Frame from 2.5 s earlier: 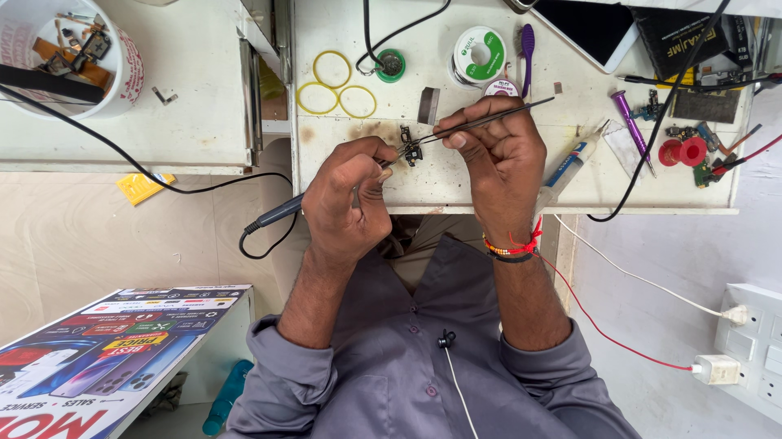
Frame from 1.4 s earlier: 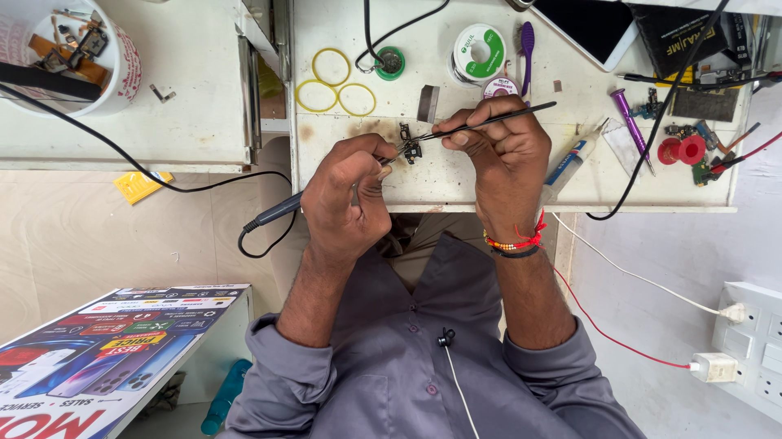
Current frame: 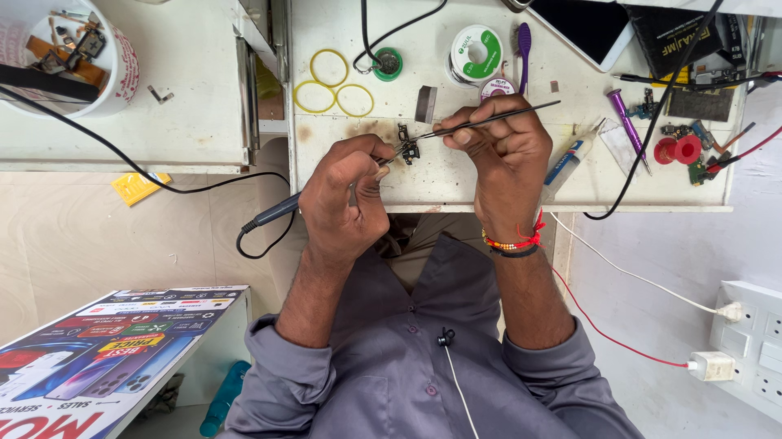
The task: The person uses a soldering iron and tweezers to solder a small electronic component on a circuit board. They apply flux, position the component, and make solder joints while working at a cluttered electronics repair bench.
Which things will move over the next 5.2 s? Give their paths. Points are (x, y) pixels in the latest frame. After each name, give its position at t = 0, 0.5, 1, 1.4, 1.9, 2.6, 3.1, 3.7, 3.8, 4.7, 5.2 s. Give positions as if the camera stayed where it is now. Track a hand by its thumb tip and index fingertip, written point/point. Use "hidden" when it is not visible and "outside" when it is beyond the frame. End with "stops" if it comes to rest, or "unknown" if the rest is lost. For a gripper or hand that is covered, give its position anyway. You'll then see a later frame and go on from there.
black tweezers: (486, 121) (510, 139) (485, 164) (482, 160) (474, 182) (506, 131) (508, 121) (491, 122) (486, 117) (482, 115) (481, 121)
right hand: (457, 128)/(474, 116) (480, 137)/(493, 137) (453, 159)/(464, 141) (464, 157)/(461, 140) (447, 173)/(457, 158) (476, 136)/(478, 122) (478, 131)/(475, 111) (462, 133)/(469, 115) (460, 129)/(465, 114) (460, 124)/(462, 119) (459, 132)/(463, 129)

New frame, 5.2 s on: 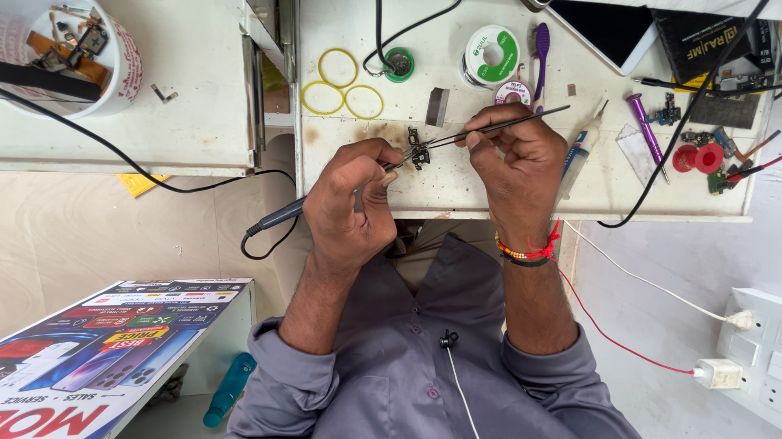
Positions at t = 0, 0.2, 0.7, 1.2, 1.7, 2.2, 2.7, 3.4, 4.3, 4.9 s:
black tweezers: (494, 127) (495, 126) (495, 124) (510, 128) (522, 122) (521, 166) (530, 174) (518, 175) (515, 186) (505, 181)
silver tweezers: (395, 166) (395, 166) (396, 166) (393, 166) (390, 169) (384, 172) (344, 172) (308, 197) (334, 181) (305, 173)
left hand: (386, 161)/(374, 170) (388, 161)/(375, 170) (387, 161)/(374, 170) (387, 163)/(371, 168) (391, 164)/(371, 164) (391, 168)/(368, 168) (345, 171)/(298, 168) (298, 190)/(212, 172) (308, 177)/(274, 181) (293, 189)/(282, 203)
right hand: (471, 138)/(475, 135) (470, 136)/(474, 133) (471, 134)/(479, 136) (489, 132)/(494, 138) (503, 125)/(503, 124) (493, 165)/(501, 157) (509, 171)/(518, 161) (495, 170)/(510, 187) (493, 182)/(503, 169) (482, 177)/(499, 214)

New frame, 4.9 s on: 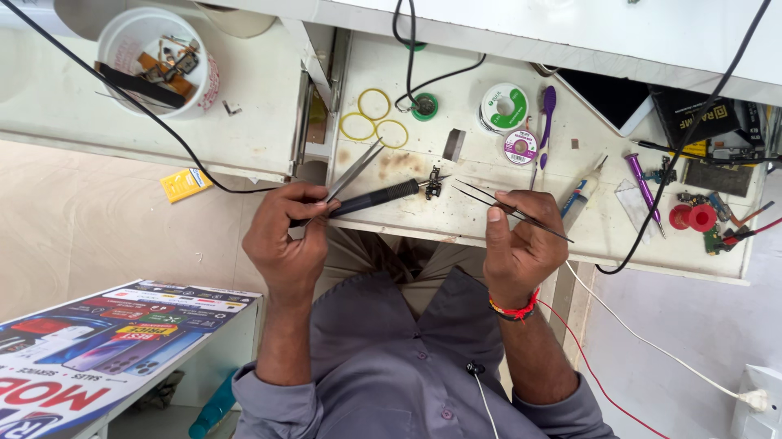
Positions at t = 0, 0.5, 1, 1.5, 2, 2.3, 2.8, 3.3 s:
grey soldering iron: (362, 202) (367, 200) (358, 192) (323, 233) (395, 243) (449, 245) (538, 279) (588, 263)
black tweezers: (513, 212) (521, 208) (525, 211) (506, 204) (496, 198) stops
silver tweezers: (347, 178) (364, 168) stops
left hand: (328, 197)/(317, 208) (355, 194)/(342, 190) (362, 195)/(350, 182) (337, 255)/(302, 237) (403, 269)/(378, 268) (450, 264)/(421, 276) (438, 243)/(436, 220) (410, 225)/(424, 212)
right hand: (493, 205)/(505, 240) (504, 202)/(514, 194) (506, 206)/(515, 199) (495, 204)/(501, 191) (478, 246)/(490, 220) (435, 277)/(451, 276) (512, 279)/(553, 265) (581, 292)/(610, 270)

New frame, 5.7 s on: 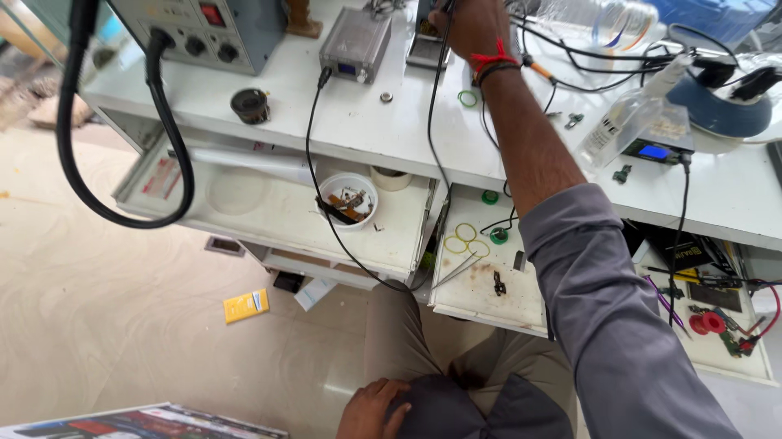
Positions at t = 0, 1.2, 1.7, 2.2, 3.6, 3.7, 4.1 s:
grey soldering iron: hidden (552, 67) (619, 248) (663, 372) (616, 345) (627, 345) (630, 335)
small black circuit board: (499, 284) (499, 284) (499, 284) (499, 284) (510, 317) stops
left hand: (406, 411)/(405, 392) (426, 374)/(418, 373) (426, 366)/(423, 366) (468, 336)/(460, 335) (515, 323)/(511, 303) stops

